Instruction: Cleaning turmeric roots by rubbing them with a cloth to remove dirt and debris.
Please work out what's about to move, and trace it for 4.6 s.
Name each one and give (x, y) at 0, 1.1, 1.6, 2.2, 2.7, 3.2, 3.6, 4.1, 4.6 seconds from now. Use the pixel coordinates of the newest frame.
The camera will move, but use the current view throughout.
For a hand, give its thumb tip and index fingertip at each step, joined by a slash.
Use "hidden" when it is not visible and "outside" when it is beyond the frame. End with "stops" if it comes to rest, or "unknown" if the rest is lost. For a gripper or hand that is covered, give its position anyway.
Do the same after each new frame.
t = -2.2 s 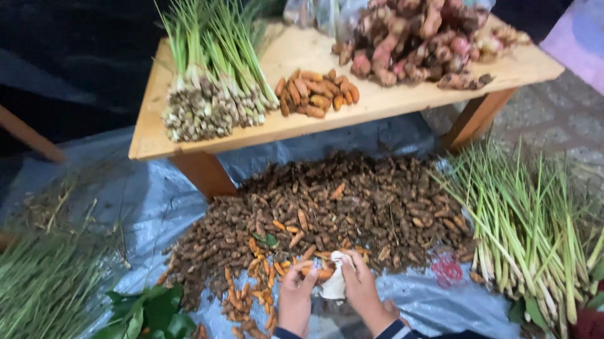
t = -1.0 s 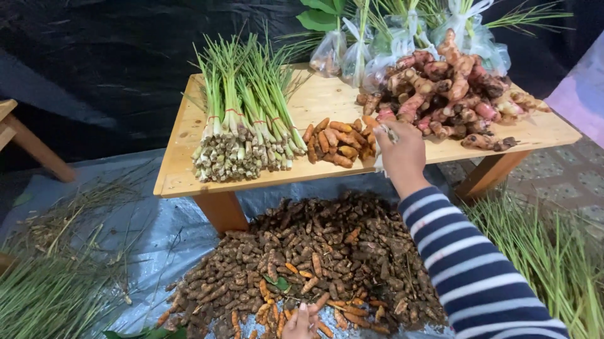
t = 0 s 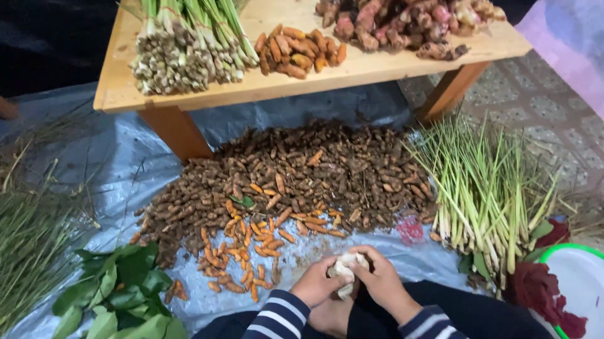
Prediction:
white cloth: (345, 271) (378, 241) (368, 246) (378, 306) (395, 279) (382, 280) (382, 253) (353, 244) (348, 252)
long brownish-orange turmeric root: (284, 216) (284, 216) (289, 218) (288, 212) (290, 231) (306, 262) (318, 258) (335, 262) (334, 263)
left hand: (343, 276)/(342, 252) (233, 225)/(235, 218) (291, 229)/(282, 224) (282, 221)/(287, 222) (285, 240)/(285, 241) (309, 276)/(308, 267) (322, 277)/(314, 263) (334, 277)/(330, 266) (332, 277)/(329, 266)
right hand: (355, 267)/(352, 252) (384, 238)/(378, 228) (372, 243)/(369, 232) (384, 292)/(365, 279) (405, 298)/(403, 286) (386, 274)/(383, 264) (383, 244)/(374, 230) (364, 258)/(357, 241) (358, 253)/(351, 244)

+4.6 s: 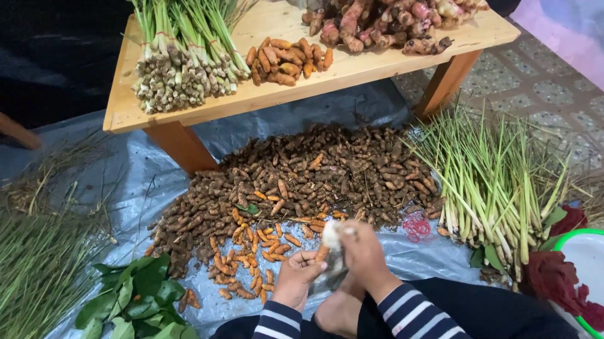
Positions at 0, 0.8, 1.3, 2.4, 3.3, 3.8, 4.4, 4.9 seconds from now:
white cloth: (333, 240) (346, 234) (352, 233) (333, 236) (337, 236) (322, 245) (352, 230) (310, 250)
long brownish-orange turmeric root: (323, 253) (327, 249) (329, 250) (317, 251) (321, 254) (311, 253) (314, 258) (314, 275)
left hand: (322, 267)/(320, 257) (320, 263)/(326, 259) (325, 265)/(330, 257) (308, 255)/(307, 246) (312, 255)/(304, 240) (315, 261)/(296, 232) (303, 252)/(300, 233) (319, 273)/(318, 261)
right hand: (343, 240)/(336, 232) (351, 248)/(346, 222) (364, 227)/(355, 209) (340, 243)/(333, 227) (343, 239)/(338, 248) (333, 250)/(328, 241) (358, 228)/(360, 211) (325, 255)/(312, 239)

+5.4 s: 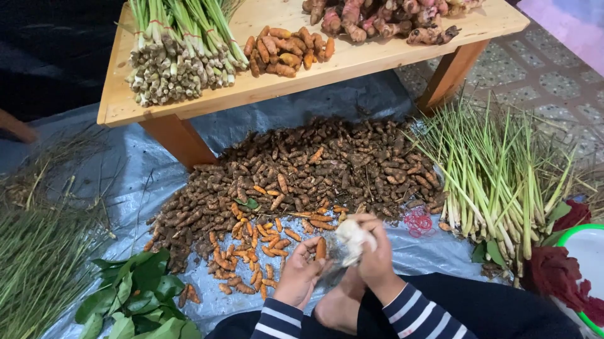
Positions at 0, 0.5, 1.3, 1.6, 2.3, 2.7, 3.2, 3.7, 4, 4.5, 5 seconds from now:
white cloth: (353, 240) (360, 233) (333, 245) (340, 250) (324, 247) (327, 247) (367, 213) (360, 215) (374, 218) (325, 249) (332, 257)
long brownish-orange turmeric root: (321, 250) (326, 249) (331, 246) (333, 245) (320, 247) (313, 249) (316, 245) (318, 246) (320, 248) (316, 248) (312, 249)
left hand: (323, 266)/(321, 240) (322, 259)/(324, 241) (324, 258)/(321, 247) (300, 246)/(307, 240) (316, 256)/(313, 250) (313, 259)/(304, 241) (306, 255)/(297, 237) (308, 253)/(300, 238) (311, 256)/(303, 241) (317, 261)/(310, 249) (310, 259)/(299, 234)
right hand: (359, 239)/(356, 231) (371, 224)/(356, 208) (338, 236)/(331, 226) (345, 233)/(328, 235) (328, 246)/(326, 244) (342, 241)/(330, 229) (370, 228)/(371, 190) (367, 229)/(368, 198) (377, 228)/(378, 202) (327, 248)/(327, 249) (325, 257)/(322, 245)

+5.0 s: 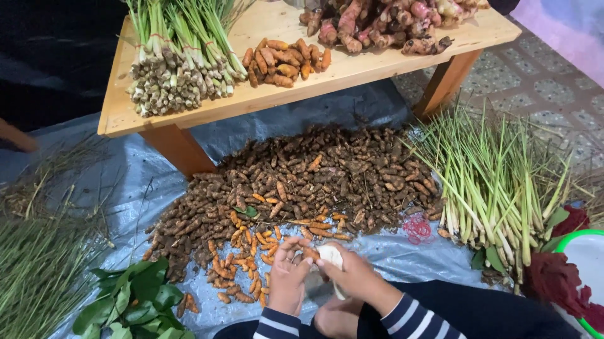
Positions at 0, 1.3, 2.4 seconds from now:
white cloth: (331, 261) (325, 242) (335, 244)
long brownish-orange turmeric root: (311, 253) (305, 274) (306, 263)
left hand: (309, 264)/(298, 238) (294, 248)/(328, 243) (285, 246)/(310, 226)
right hand: (324, 261)/(321, 249) (333, 247)/(324, 232) (340, 246)/(341, 217)

